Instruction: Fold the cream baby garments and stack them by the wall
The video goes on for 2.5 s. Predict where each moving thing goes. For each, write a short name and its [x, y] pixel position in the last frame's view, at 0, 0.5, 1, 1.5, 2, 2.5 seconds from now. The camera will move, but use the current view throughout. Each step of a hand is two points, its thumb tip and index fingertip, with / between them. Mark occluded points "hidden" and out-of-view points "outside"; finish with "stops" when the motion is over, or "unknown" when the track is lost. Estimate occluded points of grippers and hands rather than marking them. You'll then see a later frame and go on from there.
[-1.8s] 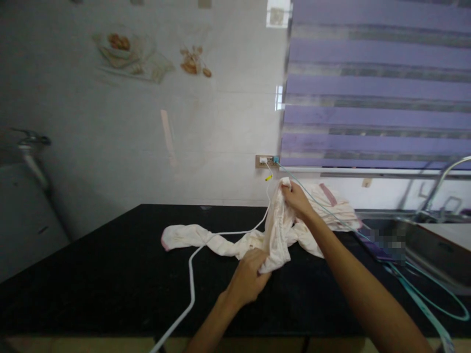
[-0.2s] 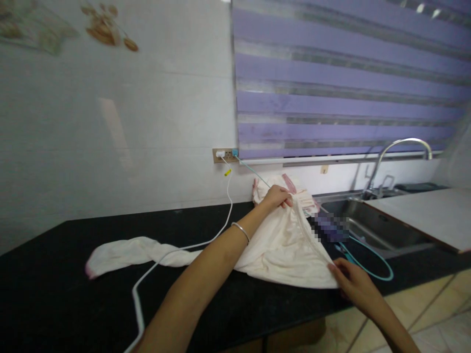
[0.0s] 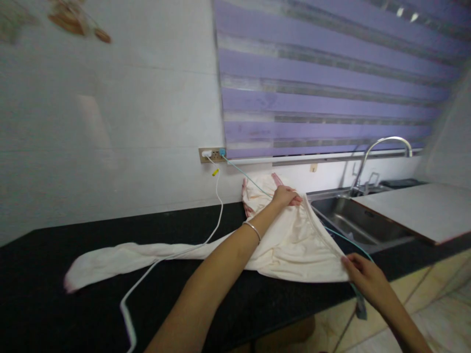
cream pants with pink cuffs: [269, 252] [286, 252] [270, 246] [269, 240] stops
left hand: [298, 196]/[300, 197] [323, 225]/[325, 219] [235, 253]/[232, 247] [217, 214]/[208, 219] [239, 236]/[242, 232] [194, 224]/[189, 233]
right hand: [343, 259]/[343, 269] [369, 259]/[372, 257] [313, 259]/[311, 252] [300, 264]/[300, 247] [299, 264]/[306, 244] [299, 265]/[307, 244]

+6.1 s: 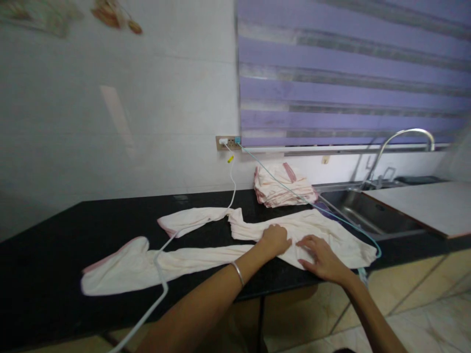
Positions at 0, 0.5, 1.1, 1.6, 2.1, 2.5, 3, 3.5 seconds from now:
cream pants with pink cuffs: [283, 240] [282, 243] [273, 240] stops
left hand: [292, 240]/[284, 235] [284, 227]/[277, 221] [285, 252]/[273, 228] [247, 228]/[243, 223] [238, 225]/[229, 213] [222, 216]/[220, 216] [219, 209]/[212, 214] [182, 205]/[182, 208]
right hand: [301, 262]/[297, 246] [303, 251]/[303, 234] [307, 219]/[307, 219] [309, 221]/[310, 220] [312, 220]/[314, 218] [313, 208]/[314, 207] [323, 203]/[324, 203] [325, 205]/[327, 206]

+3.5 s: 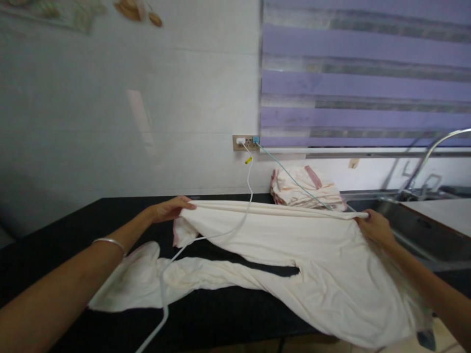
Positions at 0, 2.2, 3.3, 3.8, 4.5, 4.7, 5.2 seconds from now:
cream pants with pink cuffs: [298, 255] [280, 247] [285, 244] [288, 249] [291, 268] stops
left hand: [197, 209]/[197, 212] [128, 213]/[114, 220] unknown
right hand: [357, 217]/[360, 219] [363, 225]/[368, 226] [321, 239]/[321, 237] [321, 241]/[321, 242] stops

